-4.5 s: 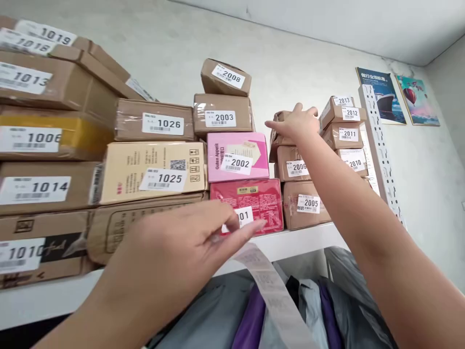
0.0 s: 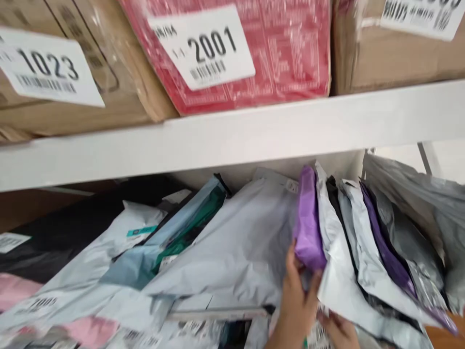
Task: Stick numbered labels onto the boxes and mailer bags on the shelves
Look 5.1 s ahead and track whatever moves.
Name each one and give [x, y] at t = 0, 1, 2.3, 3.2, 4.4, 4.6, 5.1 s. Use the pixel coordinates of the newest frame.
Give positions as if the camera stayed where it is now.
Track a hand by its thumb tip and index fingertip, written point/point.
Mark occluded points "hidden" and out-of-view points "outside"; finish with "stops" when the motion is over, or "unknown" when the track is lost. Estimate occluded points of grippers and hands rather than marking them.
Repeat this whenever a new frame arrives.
strip of numbered labels: hidden outside [272, 331] [283, 297] outside [284, 335] [314, 335]
large white mailer bag: [340, 267] [340, 267] [340, 267] [340, 267] [318, 242] [325, 231] [325, 231]
label numbered 2004: hidden hidden hidden hidden [254, 302] [307, 274] [323, 296]

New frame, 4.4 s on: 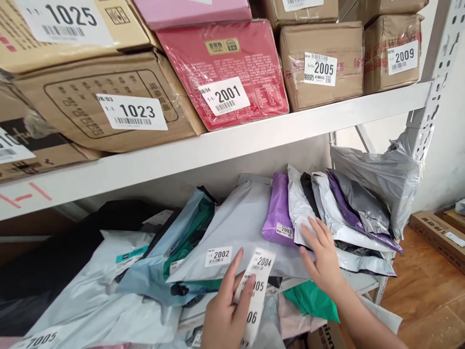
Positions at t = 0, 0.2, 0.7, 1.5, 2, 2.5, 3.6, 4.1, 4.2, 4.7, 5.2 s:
strip of numbered labels: [255, 294] [289, 280] [309, 272] [307, 278] [296, 273] [299, 275] [353, 267] [346, 261] [347, 262] [346, 259] [337, 264]
large white mailer bag: [302, 213] [304, 203] stops
label numbered 2004: [262, 261] [298, 239] [312, 249] hidden hidden [306, 232] [303, 233] stops
left hand: [251, 280]/[240, 255] [287, 244]/[287, 237] [307, 257]/[307, 255] [273, 229]/[277, 222] [303, 232]/[304, 229] [303, 228]/[304, 228] [326, 233]/[334, 226] [330, 219]/[329, 218] [328, 226]/[329, 217] [329, 248]/[339, 233] [330, 232]/[333, 234]
right hand: [305, 257]/[299, 236] [291, 266]/[283, 249] [320, 256]/[315, 241] [311, 240]/[308, 249] [309, 234]/[309, 248] [304, 236]/[304, 244] [360, 255]/[351, 251] [355, 241]/[347, 237] [355, 241]/[347, 239] [349, 236]/[342, 237] [340, 235]/[333, 242]

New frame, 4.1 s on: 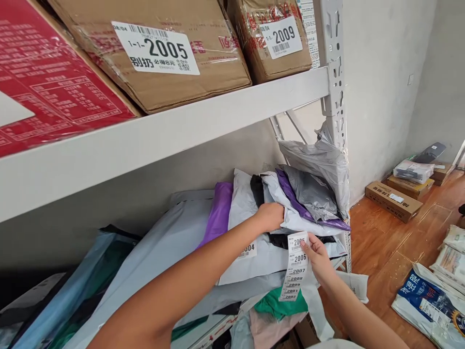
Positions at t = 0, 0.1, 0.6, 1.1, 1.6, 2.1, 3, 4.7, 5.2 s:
strip of numbered labels: [296, 267] [297, 267] [296, 264] [289, 271] [294, 282] [311, 278] [296, 264] [319, 283] [303, 271]
small white mailer bag: [287, 209] [287, 212] [287, 209] [285, 213] [286, 214] [286, 214] [289, 211] [278, 202] [273, 201]
left hand: [281, 223]/[281, 221] [279, 232]/[281, 221] [282, 254]/[293, 233] [282, 237]/[287, 236] [286, 239]/[290, 236] [282, 232]/[277, 218] [283, 235]/[292, 229] [284, 223]/[293, 220] [296, 234]/[290, 235]
right hand: [302, 242]/[297, 238] [302, 242]/[298, 240] [295, 239]/[292, 241] [288, 240]/[286, 247] [287, 246]/[296, 258] [300, 260]/[308, 267] [294, 251]/[293, 248] [319, 258]/[317, 261] [297, 241]/[299, 245]

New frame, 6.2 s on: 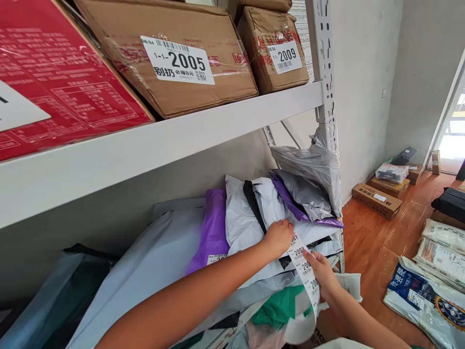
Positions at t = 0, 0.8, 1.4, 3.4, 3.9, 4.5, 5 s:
strip of numbered labels: [305, 269] [307, 256] [302, 255] [302, 227] [305, 234] [322, 224] [322, 227]
left hand: [293, 233]/[292, 233] [298, 225]/[295, 230] [295, 225]/[294, 227] [298, 219]/[296, 219] [291, 225]/[297, 228] [315, 194]/[312, 186] [314, 201]/[311, 196]
right hand: [304, 252]/[310, 265] [302, 231]/[300, 237] [299, 229]/[303, 239] [304, 220]/[300, 231] unknown

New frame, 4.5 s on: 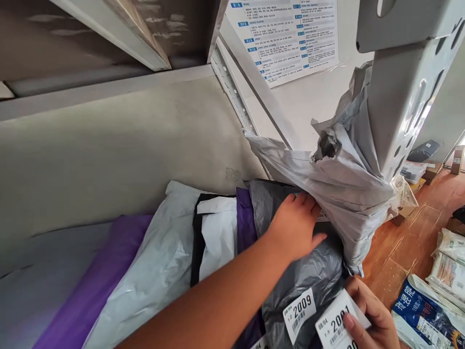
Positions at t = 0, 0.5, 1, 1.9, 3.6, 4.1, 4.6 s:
strip of numbered labels: [340, 325] [339, 329] outside outside outside hidden hidden
left hand: [325, 241]/[317, 217] [320, 245]/[314, 226] [315, 305]/[329, 274] unknown
right hand: [345, 325]/[357, 340] [342, 324]/[355, 345] outside outside outside outside outside

